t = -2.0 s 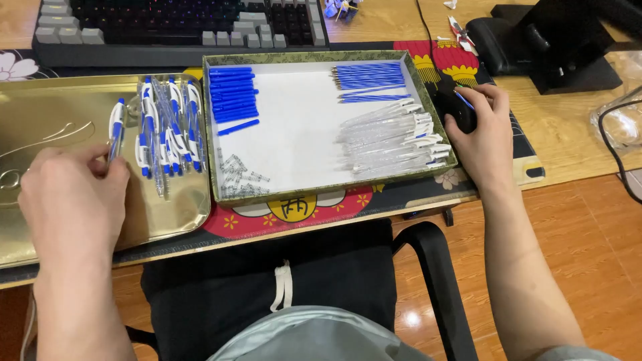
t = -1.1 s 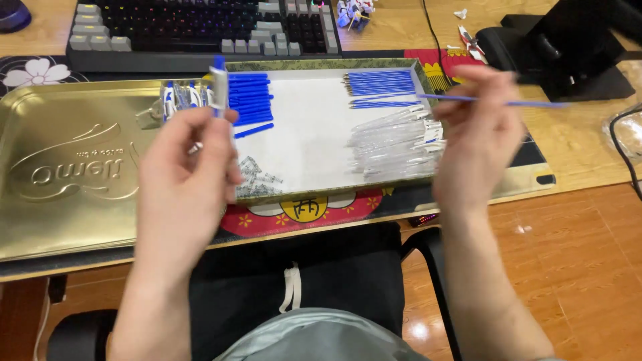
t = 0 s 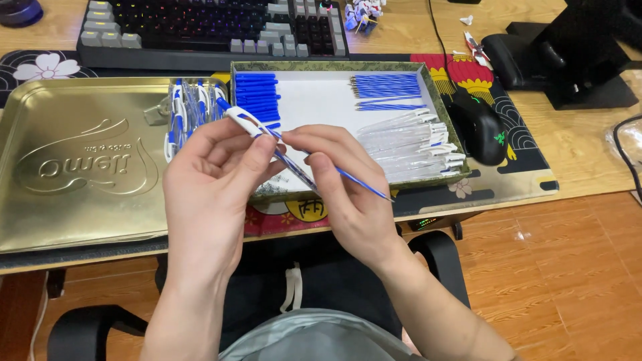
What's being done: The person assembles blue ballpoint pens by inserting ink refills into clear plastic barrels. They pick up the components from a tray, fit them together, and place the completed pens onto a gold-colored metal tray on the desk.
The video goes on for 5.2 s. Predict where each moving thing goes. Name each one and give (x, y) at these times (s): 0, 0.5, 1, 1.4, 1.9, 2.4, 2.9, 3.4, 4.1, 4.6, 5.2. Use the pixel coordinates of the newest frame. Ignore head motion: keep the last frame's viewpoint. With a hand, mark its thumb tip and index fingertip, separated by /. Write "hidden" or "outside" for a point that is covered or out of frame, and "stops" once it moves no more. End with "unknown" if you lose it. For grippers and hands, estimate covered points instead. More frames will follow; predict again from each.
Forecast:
clear pen barrel with white clip: (276, 150) (278, 156) (298, 178) (310, 196) (315, 219) (313, 222) (300, 206) (291, 121) (403, 7) (338, 73) (322, 79)
blue striped ink refill: (336, 168) (339, 149) (380, 105) (397, 100) (294, 62) (249, 65) (260, 53) (356, 78) (350, 56) (345, 37) (325, 55)
blue striped ink refill: hidden hidden hidden hidden hidden hidden hidden (294, 120) (314, 118) (285, 116) (276, 120)
blue pen plunger: (223, 105) (265, 120) (302, 132) (341, 129) (281, 84) (253, 85) hidden hidden hidden hidden hidden
small metal spring: hidden hidden hidden hidden hidden hidden hidden hidden (322, 77) (285, 78) (303, 82)
left hand: (268, 139)/(255, 127) (279, 147)/(262, 125) (313, 173)/(303, 157) (322, 180)/(332, 180) (330, 196)/(333, 214) (332, 202)/(338, 212) (301, 188)/(305, 153) (233, 152)/(235, 145) (309, 184)/(313, 186) (292, 180)/(297, 186) (246, 173)/(255, 170)
right hand: (317, 156)/(287, 140) (325, 138)/(290, 139) (356, 114)/(322, 101) (352, 117)/(338, 124) (287, 86)/(284, 85) (263, 85)/(267, 90) (261, 73)/(267, 82) (318, 120)/(307, 108) outside/(418, 8) (282, 66)/(276, 72) (283, 88)/(281, 104)

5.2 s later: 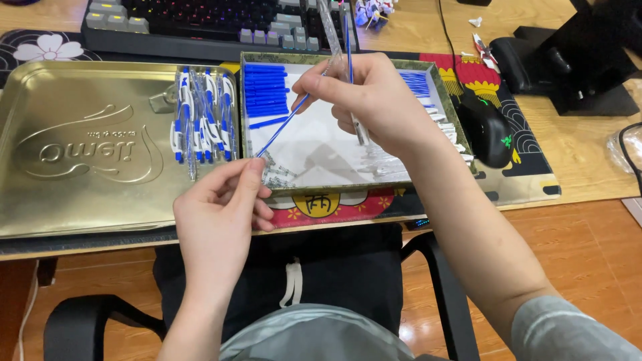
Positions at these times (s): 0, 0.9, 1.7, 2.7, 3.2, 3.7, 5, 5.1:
clear pen barrel with white clip: (343, 72) (288, 154) (371, 78) (381, 80) (392, 89) (397, 77) (404, 117) (404, 117)
blue striped ink refill: (348, 48) (285, 158) (385, 47) (375, 83) (384, 86) (397, 84) (436, 115) (437, 115)
blue striped ink refill: (293, 112) (222, 79) (314, 99) (388, 102) hidden hidden hidden hidden
left hand: (259, 165)/(267, 163) (208, 147)/(226, 150) (296, 167)/(293, 154) (291, 165)/(303, 164) (292, 165)/(302, 165) (291, 167)/(303, 168) (240, 153)/(258, 156) (222, 149)/(238, 150)
right hand: (303, 80)/(298, 97) (295, 166)/(325, 169) (321, 74)/(321, 91) (387, 91)/(401, 89) (394, 108)/(401, 113) (393, 98)/(409, 99) (434, 137)/(424, 137) (434, 135)/(425, 135)

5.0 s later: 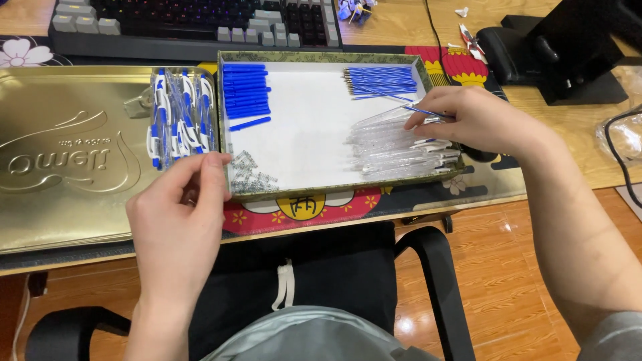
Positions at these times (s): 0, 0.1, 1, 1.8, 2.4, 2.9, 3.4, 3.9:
clear pen barrel with white clip: hidden hidden (155, 121) (155, 121) (132, 126) (125, 97) (238, 134) (286, 166)
blue striped ink refill: (419, 110) (420, 111) (447, 87) (402, 100) (386, 94) (374, 144) (329, 174) (360, 119)
blue pen plunger: hidden hidden hidden hidden (116, 159) (0, 103) (186, 109) (252, 121)
left hand: (212, 159)/(232, 161) (193, 155)/(211, 156) (61, 158)/(28, 178) (152, 143)/(147, 142) (124, 151)/(116, 144) (77, 82)/(83, 81) (236, 119)/(233, 129) (296, 154)/(290, 141)
right hand: (418, 133)/(408, 134) (417, 132)/(409, 132) (428, 101)/(423, 104) (383, 112)/(379, 123) (378, 112)/(364, 133) (356, 138)/(330, 124) (295, 164)/(269, 151) (331, 128)/(296, 139)

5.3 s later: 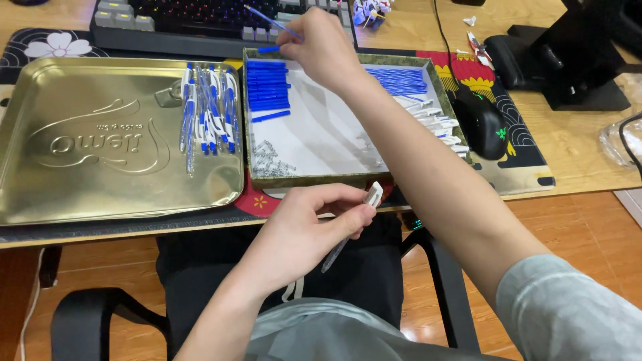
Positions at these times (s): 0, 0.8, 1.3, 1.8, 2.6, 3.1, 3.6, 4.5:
clear pen barrel with white clip: (351, 229) (291, 153) (327, 92) (452, 56) (284, 144) (279, 145) (354, 55) (394, 59)
blue striped ink refill: (273, 22) (321, 94) (409, 41) (348, 93) (284, 147) (276, 149) (382, 36) (383, 64)
blue striped ink refill: hidden hidden (327, 102) (323, 118) (362, 157) (348, 143) (312, 87) (396, 85)
small metal spring: hidden hidden hidden (326, 86) hidden hidden (301, 137) (301, 137)
left hand: (373, 209)/(376, 214) (282, 143)/(273, 121) (322, 164)/(327, 165) (331, 171)/(337, 178) (342, 200)/(351, 202) (338, 189)/(350, 193) (320, 164)/(326, 144) (330, 178)/(350, 188)
right hand: (283, 47)/(282, 46) (300, 106)/(304, 134) (343, 74)/(321, 68) outside/(465, 1) (278, 167)/(284, 169) (280, 174)/(282, 175) (314, 83)/(304, 82) (392, 74)/(401, 76)

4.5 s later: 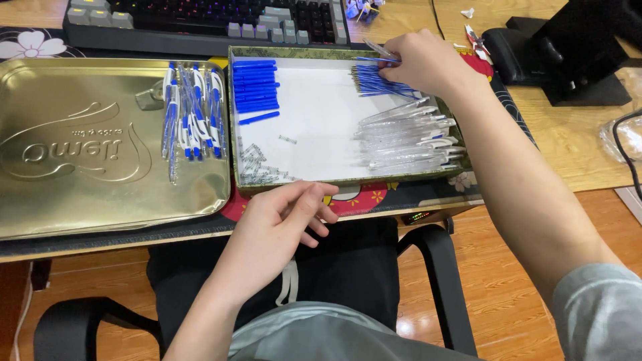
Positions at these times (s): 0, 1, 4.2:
clear pen barrel with white clip: (387, 55) (407, 130) hidden
blue striped ink refill: (376, 60) (424, 113) (483, 102)
black wired computer mouse: (483, 125) (483, 125) (478, 111)
left hand: (318, 187)/(340, 196) (342, 208)/(361, 209) outside/(130, 27)
right hand: (385, 70)/(395, 72) (414, 140)/(409, 136) (465, 116)/(475, 87)

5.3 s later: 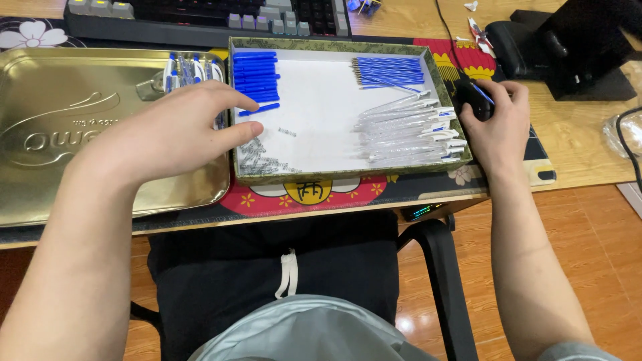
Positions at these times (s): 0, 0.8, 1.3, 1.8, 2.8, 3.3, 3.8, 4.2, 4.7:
blue striped ink refill: (481, 93) (493, 91) (484, 91) (496, 92) (501, 96) (496, 96) (496, 89) (489, 97) (485, 102)
black wired computer mouse: (473, 100) (482, 98) (477, 97) (487, 98) (494, 98) (488, 101) (487, 95) (480, 103) (476, 105)
left hand: (259, 128)/(254, 111) outside/(273, 2) unknown
right hand: (469, 106)/(477, 84) (477, 106)/(496, 82) (466, 107)/(491, 76) (474, 109)/(501, 77) (481, 107)/(507, 75) (478, 110)/(504, 80) (478, 99)/(500, 76) (472, 109)/(489, 84) (466, 111)/(475, 87)

